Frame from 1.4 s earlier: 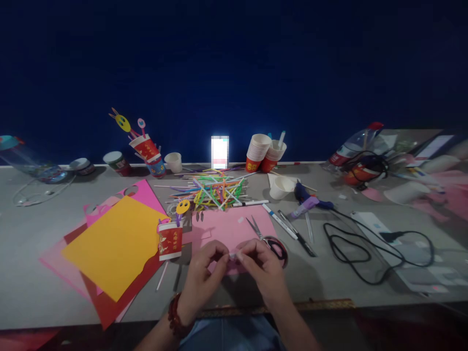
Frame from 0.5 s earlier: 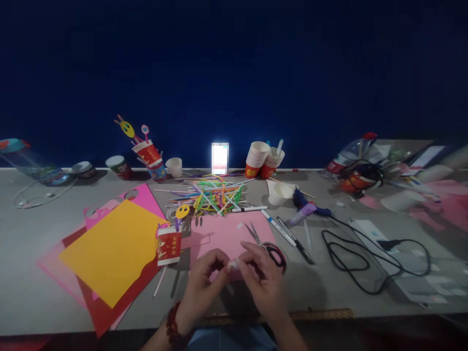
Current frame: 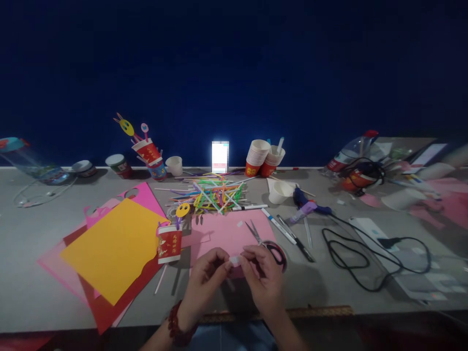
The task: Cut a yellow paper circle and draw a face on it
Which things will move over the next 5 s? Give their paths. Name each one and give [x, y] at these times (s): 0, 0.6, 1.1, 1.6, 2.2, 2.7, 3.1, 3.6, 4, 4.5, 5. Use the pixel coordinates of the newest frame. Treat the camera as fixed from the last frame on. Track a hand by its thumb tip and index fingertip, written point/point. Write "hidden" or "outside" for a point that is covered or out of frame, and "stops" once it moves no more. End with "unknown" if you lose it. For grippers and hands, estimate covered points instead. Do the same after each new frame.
small pink paper circle with blue mark: [235, 260] [230, 256] [229, 259] [229, 260] [227, 261] [230, 265] [234, 260] [230, 263] [229, 271] [221, 252] [225, 252]
right hand: [244, 259]/[243, 249] [237, 264]/[228, 261] [236, 263]/[228, 263] [237, 265]/[229, 266] [275, 237]/[271, 234] [243, 264]/[237, 265] [239, 259]/[244, 262] [234, 263]/[240, 265] [236, 273]/[236, 273] [235, 254]/[237, 258] [229, 256]/[233, 262]

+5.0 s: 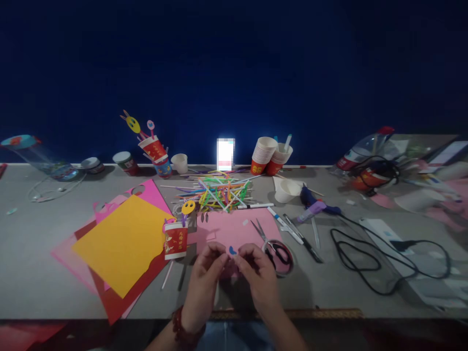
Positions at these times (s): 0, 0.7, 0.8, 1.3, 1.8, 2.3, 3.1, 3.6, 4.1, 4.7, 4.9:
red paper cup puppet with yellow face and purple straw arms: [175, 240] [177, 243] [175, 242] [209, 254] [215, 259] [216, 260] [218, 262] [220, 268] [220, 271] [222, 272] [224, 272]
small pink paper circle with blue mark: [232, 251] [238, 251] [239, 252] [235, 274] [243, 272] [249, 272] [252, 239] [251, 234] [247, 236] [252, 238] [248, 235]
left hand: [227, 256]/[225, 254] [180, 240]/[161, 223] [180, 244]/[158, 225] [219, 264]/[195, 234] [226, 273]/[199, 238] unknown
right hand: [236, 255]/[239, 261] [242, 254]/[245, 260] [244, 255]/[247, 260] [239, 275]/[241, 277] [248, 274]/[250, 276] [251, 272]/[255, 278] [252, 247]/[253, 240] [248, 244]/[251, 238] stops

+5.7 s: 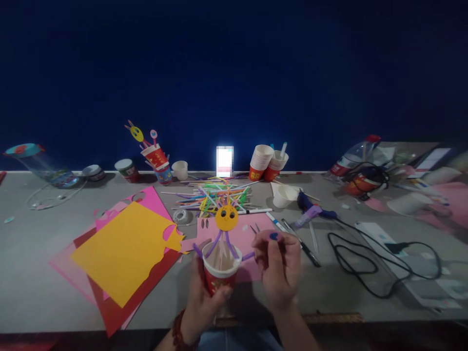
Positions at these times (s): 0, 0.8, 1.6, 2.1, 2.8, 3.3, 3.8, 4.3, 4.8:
red paper cup puppet with yellow face and purple straw arms: [221, 267] [219, 265] [220, 265] [219, 265] [219, 265] [219, 267] [219, 269] [219, 271] [225, 278]
small pink paper circle with blue mark: [273, 236] [252, 247] [252, 244] [250, 245] [250, 244] [248, 246] [249, 250] [253, 255] [265, 274]
left hand: [228, 284]/[206, 244] [227, 274]/[205, 244] [227, 275]/[208, 244] [227, 273]/[207, 245] [227, 272]/[206, 244] [229, 277]/[206, 244] [229, 282]/[205, 247] [227, 287]/[205, 248] [233, 300]/[215, 252]
right hand: [270, 242]/[269, 243] [257, 249]/[261, 259] [256, 244]/[261, 254] [257, 245]/[260, 256] [250, 246]/[254, 250] [249, 245]/[249, 251] [252, 245]/[251, 254] [261, 248]/[249, 250] [233, 257]/[232, 247]

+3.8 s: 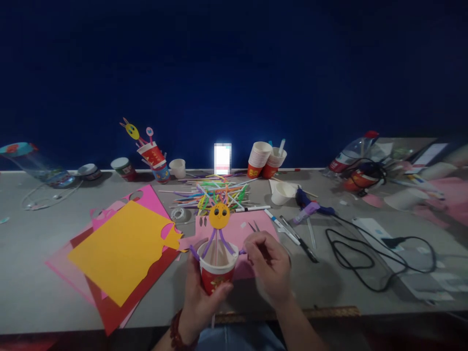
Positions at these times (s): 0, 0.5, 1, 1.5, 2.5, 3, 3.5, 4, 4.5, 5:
red paper cup puppet with yellow face and purple straw arms: [217, 267] [217, 269] [223, 276] [221, 275] [219, 272] [228, 272] [239, 271] [239, 265] [234, 267] [234, 263]
small pink paper circle with blue mark: [247, 248] [251, 252] [263, 271] [260, 274] hidden hidden [268, 254] [269, 254] [265, 256] [263, 251]
left hand: [227, 280]/[203, 245] [225, 284]/[203, 246] [231, 297]/[213, 249] [228, 290]/[207, 244] [230, 283]/[214, 246] [222, 291]/[216, 246] [215, 274]/[218, 265] [219, 273]/[222, 253] [214, 279]/[221, 259] [214, 274]/[218, 260]
right hand: [249, 242]/[249, 252] [258, 245]/[247, 247] [231, 255]/[229, 245] [242, 266]/[236, 263] [228, 281]/[218, 273] [233, 258]/[229, 250] [274, 311]/[248, 220] [232, 288]/[236, 231] [228, 298]/[230, 230] [225, 292]/[226, 227]

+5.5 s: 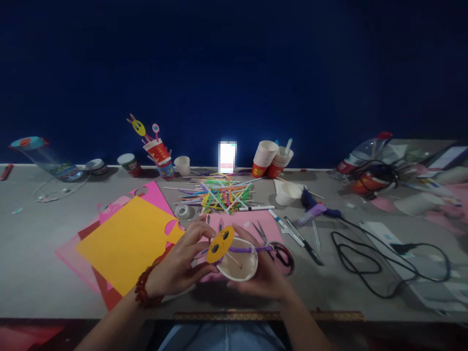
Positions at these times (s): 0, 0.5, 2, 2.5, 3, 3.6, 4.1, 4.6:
red paper cup puppet with yellow face and purple straw arms: [237, 261] [237, 260] [227, 276] [226, 273] [225, 268] [223, 257] stops
small pink paper circle with blue mark: [269, 248] [269, 246] [265, 298] [262, 290] [260, 278] [254, 252] [253, 246] [253, 254]
left hand: [217, 265]/[222, 256] [217, 265]/[219, 260] [223, 333]/[226, 242] [229, 318]/[226, 242] [231, 310]/[226, 238] [233, 280]/[217, 227] [230, 275]/[214, 227] [228, 279]/[215, 227]
right hand: [225, 293]/[228, 225] [227, 291]/[230, 224] [246, 299]/[241, 276] [253, 298]/[255, 275] unknown

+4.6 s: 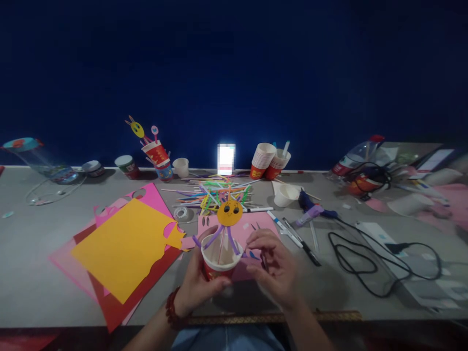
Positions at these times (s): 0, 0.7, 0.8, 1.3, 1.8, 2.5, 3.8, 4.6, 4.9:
red paper cup puppet with yellow face and purple straw arms: [221, 258] [221, 258] [221, 258] [219, 254] [218, 254] [209, 249] [209, 242] [207, 238] [207, 238]
small pink paper circle with blue mark: [254, 255] [253, 254] [253, 255] [248, 241] [248, 243] [234, 231] hidden hidden hidden
small white piece of tape: [246, 226] [246, 226] [246, 226] [246, 226] [246, 226] [246, 226] [244, 247] [228, 262] [228, 264]
left hand: [229, 281]/[215, 229] [229, 276]/[217, 229] [228, 276]/[217, 229] [227, 266]/[215, 227] [226, 262]/[215, 228] [216, 253]/[204, 227] [222, 255]/[220, 240] [223, 265]/[228, 270] [223, 268]/[226, 272]
right hand: [247, 261]/[251, 249] [253, 253]/[251, 255] [254, 253]/[252, 255] [246, 247]/[246, 237] [248, 243]/[246, 244] [256, 228]/[249, 225] [244, 249]/[243, 242] [233, 264]/[228, 266] [232, 266]/[227, 267]

